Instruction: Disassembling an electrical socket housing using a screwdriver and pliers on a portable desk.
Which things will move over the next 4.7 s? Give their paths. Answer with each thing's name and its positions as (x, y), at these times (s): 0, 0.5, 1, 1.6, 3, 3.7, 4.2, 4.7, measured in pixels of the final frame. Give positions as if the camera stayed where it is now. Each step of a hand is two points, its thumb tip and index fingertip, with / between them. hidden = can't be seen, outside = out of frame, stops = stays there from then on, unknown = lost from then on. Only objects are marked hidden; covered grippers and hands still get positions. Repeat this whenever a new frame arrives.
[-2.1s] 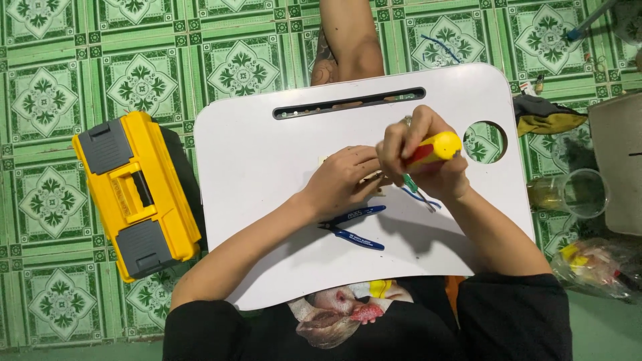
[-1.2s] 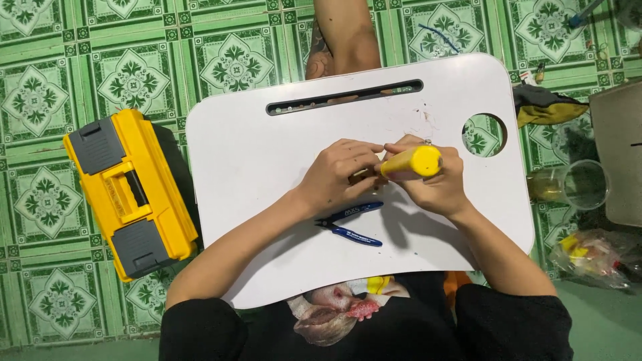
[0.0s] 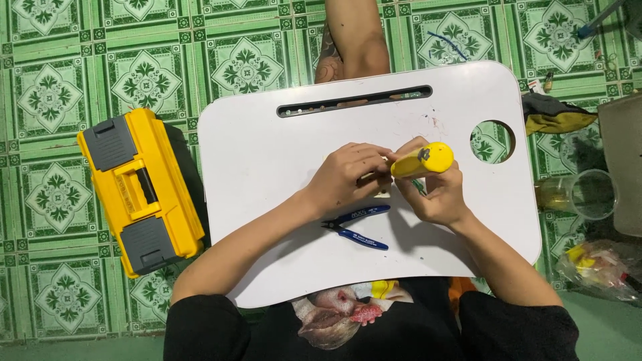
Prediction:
yellow and red screwdriver: (415, 163) (434, 159) (422, 168) (421, 173) (414, 168) (415, 174) stops
right hand: (392, 178)/(391, 168) (388, 178)/(395, 154) (391, 177)/(395, 158) (393, 179)/(398, 157) (389, 177)/(394, 163) (388, 179)/(395, 163) (388, 181)/(393, 173) (387, 180)/(393, 172)

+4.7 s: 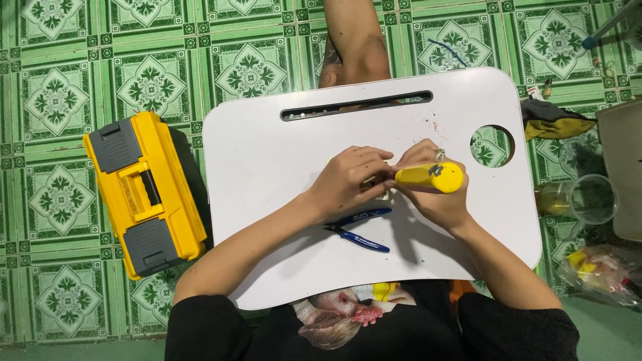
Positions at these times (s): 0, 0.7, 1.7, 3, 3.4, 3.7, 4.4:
yellow and red screwdriver: (419, 178) (417, 166) (426, 173) (542, 152) (569, 185) (592, 161) (568, 148)
cream electrical socket housing: (367, 183) (368, 182) (367, 182) (351, 173) stops
left hand: (394, 183)/(390, 175) (393, 187)/(389, 178) (387, 184)/(390, 177) (390, 168)/(404, 162) (381, 159)/(409, 166) (398, 158)/(411, 159) (418, 196)/(408, 209)
right hand: (389, 182)/(394, 173) (390, 178)/(396, 170) (399, 181)/(400, 164) (445, 147)/(464, 135) (496, 140)/(531, 111) (509, 140)/(537, 108) (484, 140)/(508, 105)

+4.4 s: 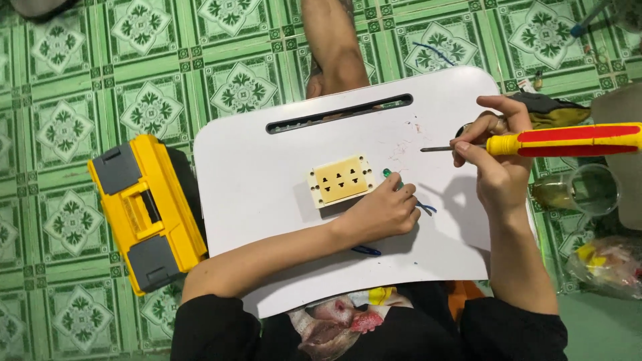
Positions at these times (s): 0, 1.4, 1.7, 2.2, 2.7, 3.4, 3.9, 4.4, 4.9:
yellow and red screwdriver: (542, 142) (348, 142) (327, 164) (321, 144) (326, 127) (332, 151) (327, 142) (325, 141) (315, 138)
left hand: (407, 199)/(397, 212) (334, 195)/(325, 160) (336, 193)/(326, 164) (341, 193)/(331, 163) (331, 186)/(324, 166) (324, 177)/(316, 171) (329, 178)/(320, 171) (339, 194)/(330, 155) (340, 197)/(326, 156)
right hand: (460, 140)/(481, 104) (325, 161)/(319, 151) (317, 173)/(319, 170) (312, 171)/(310, 164) (318, 172)/(310, 166) (317, 173)/(322, 173) (318, 172)/(317, 167) (315, 171)/(313, 168) (311, 174)/(310, 170)

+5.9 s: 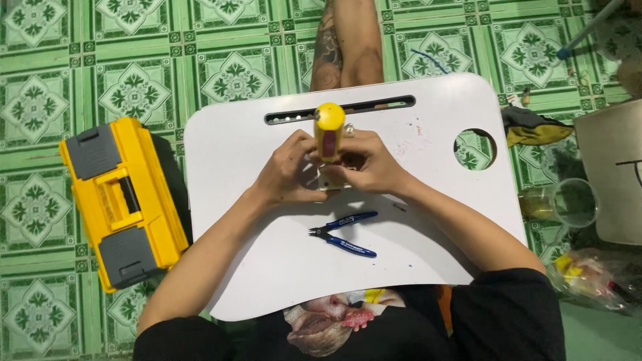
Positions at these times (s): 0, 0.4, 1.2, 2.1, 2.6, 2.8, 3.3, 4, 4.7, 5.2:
yellow and red screwdriver: (329, 136) (326, 146) (310, 138) (344, 129) (313, 143) (324, 157) (327, 149) (330, 131) (325, 138) (339, 129)
left hand: (336, 194)/(324, 148) (331, 188)/(323, 147) (334, 192)/(319, 153) (336, 186)/(324, 130) (337, 193)/(321, 147) (335, 194)/(324, 139) (333, 189)/(319, 139) (335, 189)/(325, 139) (333, 187)/(323, 141) (337, 189)/(327, 132)
right hand: (322, 166)/(320, 163) (324, 164)/(319, 166) (322, 161)/(310, 157) (320, 162)/(317, 155) (322, 164)/(321, 163) (331, 164)/(324, 162) (324, 161)/(334, 165) (327, 157)/(320, 149) (331, 163)/(319, 156) (327, 161)/(319, 160)

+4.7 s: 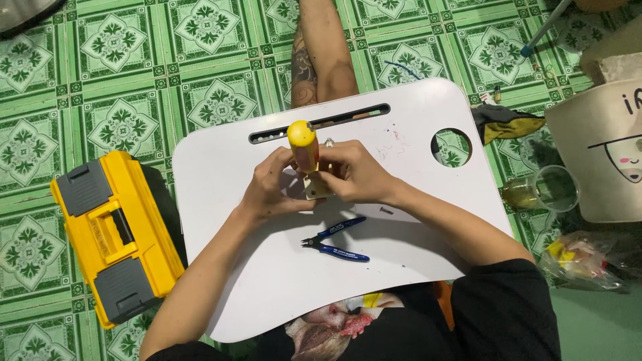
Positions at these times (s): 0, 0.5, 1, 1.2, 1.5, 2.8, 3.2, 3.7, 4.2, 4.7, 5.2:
yellow and red screwdriver: (305, 150) (316, 141) (313, 135) (315, 158) (297, 162) (311, 134) (339, 124) (337, 144) (337, 144) (327, 118) (353, 121)
cream electrical socket housing: (329, 178) (329, 178) (328, 176) (326, 178) (325, 180) (332, 168) (336, 168) (336, 168) (337, 163) (335, 167) (340, 170)
left hand: (320, 197)/(304, 154) (323, 198)/(307, 145) (323, 198)/(306, 147) (321, 203)/(305, 148) (324, 198)/(304, 152) (325, 190)/(308, 141) (332, 192)/(311, 133) (329, 190)/(311, 133) (329, 188)/(309, 129) (331, 189)/(309, 142) (332, 191)/(327, 165)
right hand: (314, 174)/(301, 168) (309, 172)/(301, 172) (304, 174)/(301, 172) (311, 171)/(305, 168) (309, 176)/(300, 177) (312, 159)/(306, 155) (324, 156)/(320, 148) (322, 161)/(327, 162) (321, 160)/(327, 158) (318, 161)/(312, 158) (327, 159)/(323, 154)

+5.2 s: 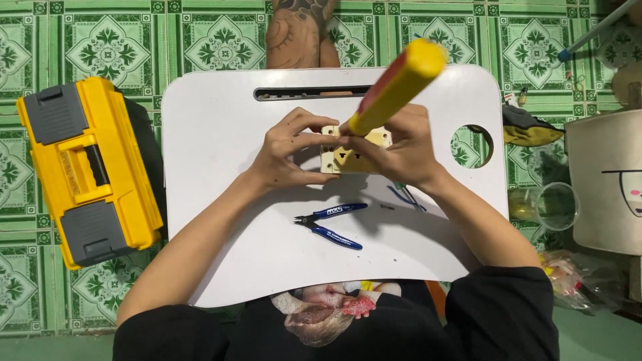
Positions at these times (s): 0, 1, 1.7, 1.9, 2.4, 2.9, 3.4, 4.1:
yellow and red screwdriver: (385, 97) (366, 109) (359, 112) (363, 106) (340, 132) (323, 122) (355, 126) (372, 123)
cream electrical socket housing: (354, 150) (353, 155) (354, 158) (355, 156) (349, 157) (356, 159) (357, 160) (364, 168)
left hand: (340, 172)/(341, 142) (341, 174)/(333, 139) (341, 179)/(334, 138) (341, 179)/(334, 135) (341, 176)/(332, 136) (344, 176)/(335, 138) (343, 178)/(335, 147) (354, 189)/(345, 162)
right hand: (344, 136)/(342, 129) (337, 141)/(337, 136) (338, 146)/(334, 130) (331, 151)/(322, 141) (328, 151)/(327, 155) (335, 143)/(325, 147) (338, 152)/(340, 140) (349, 155)/(351, 157)

